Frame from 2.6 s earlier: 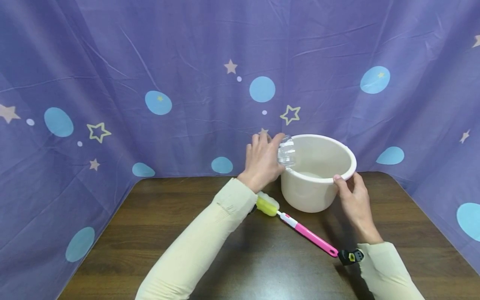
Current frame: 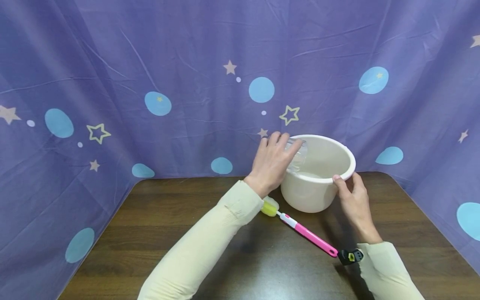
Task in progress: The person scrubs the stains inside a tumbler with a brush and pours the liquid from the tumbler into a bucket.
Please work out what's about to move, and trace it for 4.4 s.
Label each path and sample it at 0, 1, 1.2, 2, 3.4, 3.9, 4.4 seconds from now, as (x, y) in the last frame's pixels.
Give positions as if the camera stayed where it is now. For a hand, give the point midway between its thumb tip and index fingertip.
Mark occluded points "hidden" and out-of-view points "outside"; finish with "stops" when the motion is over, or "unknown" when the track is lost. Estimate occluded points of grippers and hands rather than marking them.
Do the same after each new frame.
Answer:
clear glass tumbler: (294, 154) (284, 155) (284, 155) (274, 166) (252, 194) (243, 196) (235, 198)
left hand: (286, 149) (279, 153) (278, 156) (269, 167) (246, 194) (239, 198) (231, 198)

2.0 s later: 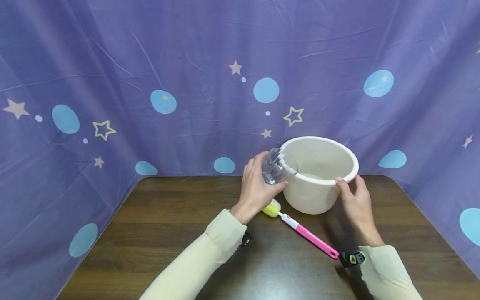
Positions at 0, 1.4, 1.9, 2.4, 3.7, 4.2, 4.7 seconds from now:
clear glass tumbler: (277, 167) (255, 194) (246, 196) (238, 197) (227, 202) stops
left hand: (272, 168) (249, 194) (242, 197) (234, 198) (222, 200) stops

